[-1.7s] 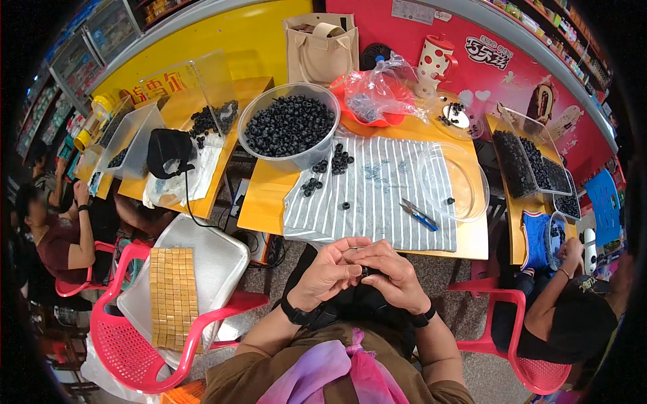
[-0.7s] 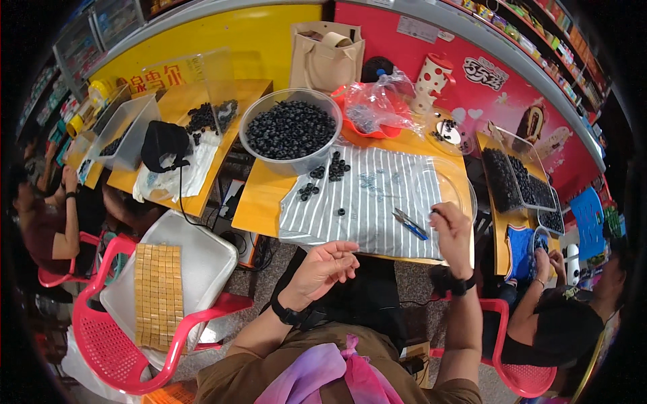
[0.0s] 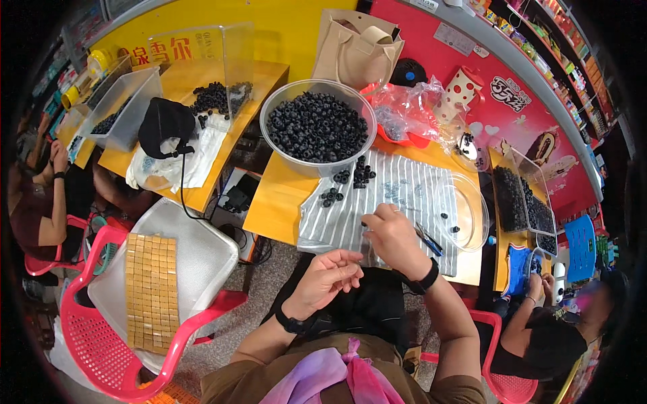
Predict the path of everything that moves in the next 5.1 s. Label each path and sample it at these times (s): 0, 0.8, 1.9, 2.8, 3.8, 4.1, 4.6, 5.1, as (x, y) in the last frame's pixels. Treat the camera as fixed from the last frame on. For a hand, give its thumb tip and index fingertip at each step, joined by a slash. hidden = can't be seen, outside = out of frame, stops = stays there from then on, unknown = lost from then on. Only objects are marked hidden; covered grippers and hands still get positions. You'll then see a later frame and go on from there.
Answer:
small black plastic wheel: (364, 223) (377, 264) (370, 267) (369, 279) (349, 258) (375, 270) (384, 276) (381, 275)
left hand: (353, 266)/(362, 257) (357, 268)/(369, 257) (355, 259)/(363, 254) (359, 277)/(363, 269) (341, 259)/(349, 251) (361, 266)/(369, 259) (368, 271)/(375, 263) (367, 272)/(373, 262)
right hand: (372, 232)/(369, 223) (379, 256)/(384, 249) (378, 270)/(379, 268) (369, 283)/(372, 272) (375, 244)/(374, 244) (383, 271)/(380, 267) (384, 276)/(384, 273) (379, 277)/(380, 277)

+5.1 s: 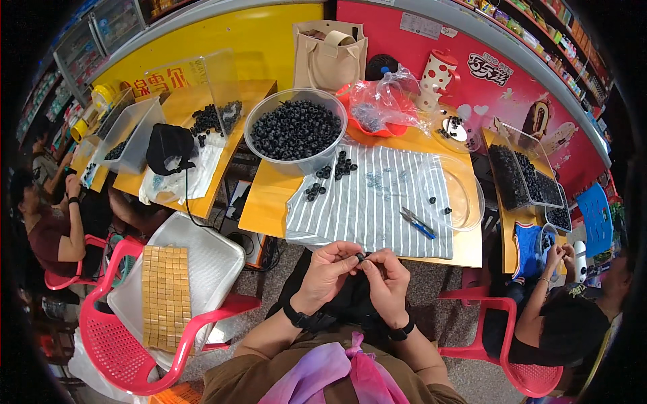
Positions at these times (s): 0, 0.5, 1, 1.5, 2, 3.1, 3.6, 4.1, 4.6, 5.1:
small black plastic wheel: (360, 257) (360, 259) (363, 266) (362, 269) (361, 271) (448, 210) stops
small black plastic wheel: hidden hidden hidden hidden hidden hidden hidden (330, 233) (349, 256) (354, 255)
left hand: (354, 258)/(359, 248) (350, 257)/(356, 251) (355, 264)/(361, 256) (355, 265)/(359, 249) (354, 268)/(362, 251) (351, 260)/(365, 249) (336, 253)/(348, 243) (322, 247)/(334, 237) (341, 254)/(348, 250) (345, 253)/(354, 248)
right hand: (365, 261)/(366, 261) (363, 267)/(367, 264) (361, 275)/(367, 262) (361, 277)/(363, 260) (359, 280)/(364, 263) (453, 207)/(456, 202) (351, 204)/(350, 193) (336, 239)/(330, 227) (388, 242)/(392, 236) (374, 254)/(375, 252)

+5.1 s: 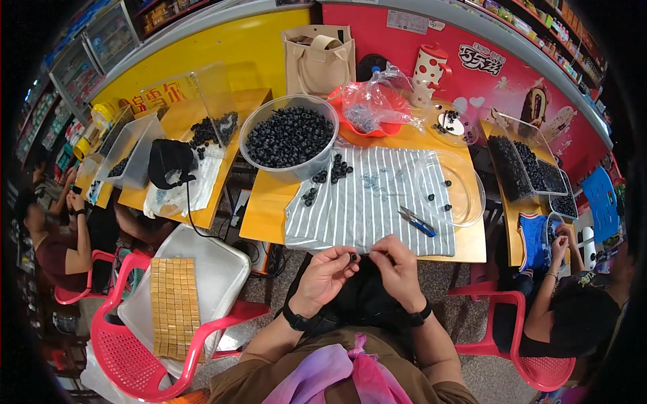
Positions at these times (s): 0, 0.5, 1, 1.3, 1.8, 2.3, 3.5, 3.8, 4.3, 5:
small black plastic wheel: (354, 258) (357, 265) (342, 254) (342, 247) (355, 224) (372, 230) (332, 217) (327, 222) stops
left hand: (345, 256)/(354, 250) (350, 263)/(358, 257) (333, 254)/(342, 246) (333, 246)/(342, 236) (350, 220)/(358, 217) (367, 228)/(371, 227) (326, 213)/(333, 207) (320, 222)/(327, 213) stops
right hand: (374, 256)/(375, 253) (360, 269)/(365, 265) (396, 203)/(396, 196) (389, 212)/(390, 205) (371, 232)/(375, 228) (376, 231)/(381, 230) (377, 234)/(378, 227) (354, 186)/(344, 180) (360, 195)/(348, 189) (362, 200)/(365, 197)

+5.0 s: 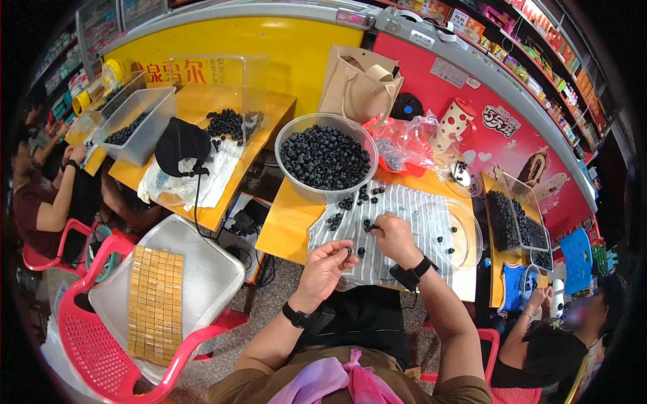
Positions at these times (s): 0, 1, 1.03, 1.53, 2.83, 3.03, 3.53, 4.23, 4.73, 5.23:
small black plastic wheel: (350, 250) (391, 290) (392, 290) (392, 294) (392, 303) (393, 307) (394, 305) (426, 278) (449, 250) hidden
left hand: (344, 250)/(351, 243) (382, 287)/(391, 280) (382, 287)/(391, 280) (383, 291)/(390, 284) (388, 300)/(392, 284) (389, 304)/(395, 286) (390, 303)/(396, 286) (388, 295)/(394, 285) (356, 272)/(362, 267) (350, 274)/(355, 269)
right hand: (376, 232)/(379, 228) (399, 299)/(400, 291) (398, 299)/(399, 292) (396, 300)/(401, 297) (391, 312)/(393, 295) (392, 314)/(394, 299) (390, 314)/(393, 298) (425, 284)/(428, 278) (454, 249)/(458, 245) (367, 257)/(366, 248)

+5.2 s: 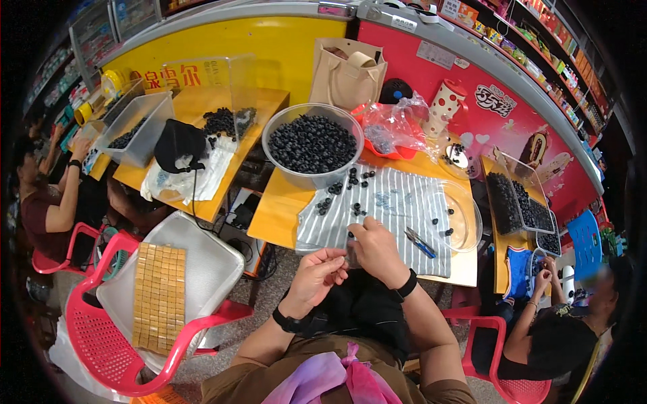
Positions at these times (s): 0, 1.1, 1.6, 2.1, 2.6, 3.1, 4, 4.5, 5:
small black plastic wheel: (351, 234) (356, 265) (360, 271) (368, 281) (366, 282) (335, 257) (336, 258) (359, 271) (366, 279)
left hand: (338, 258)/(345, 254) (347, 265)/(356, 258) (351, 268)/(361, 263) (356, 278)/(360, 271) (357, 279)/(361, 274) (328, 258)/(337, 251) (328, 258)/(337, 251) (348, 267)/(356, 262) (355, 273)/(363, 269)
right hand: (357, 241)/(356, 232) (377, 255)/(381, 253) (374, 277)/(377, 275) (373, 284)/(377, 283) (367, 288)/(374, 283) (394, 228)/(397, 223) (370, 220)/(374, 216) (360, 281)/(369, 277) (364, 286)/(374, 282)

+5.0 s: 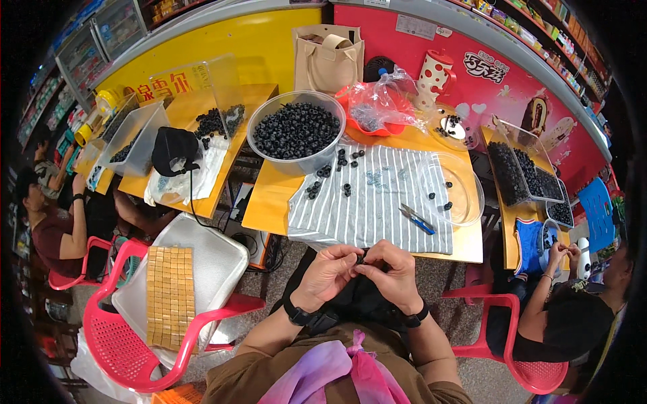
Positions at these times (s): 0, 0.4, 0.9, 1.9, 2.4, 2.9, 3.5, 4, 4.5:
small black plastic wheel: (360, 260) (361, 264) (360, 263) (359, 273) (361, 278) (359, 274) (426, 219) hidden hidden
small black plastic wheel: (347, 193) (347, 193) (347, 193) (347, 193) (347, 193) (347, 193) (347, 193) (347, 193) (350, 211)
left hand: (351, 255)/(358, 250) (354, 260)/(362, 250) (353, 262)/(359, 253) (356, 267)/(367, 239) (356, 276)/(370, 250) (356, 272)/(368, 249) (357, 261)/(371, 246) (336, 247)/(349, 238) (331, 247)/(342, 238)
right hand: (360, 267)/(369, 263) (358, 273)/(363, 261) (357, 273)/(368, 267) (355, 283)/(358, 261) (358, 283)/(360, 271) (357, 282)/(359, 267) (425, 227)/(429, 218) (390, 199)/(389, 189) (359, 214)/(353, 210)

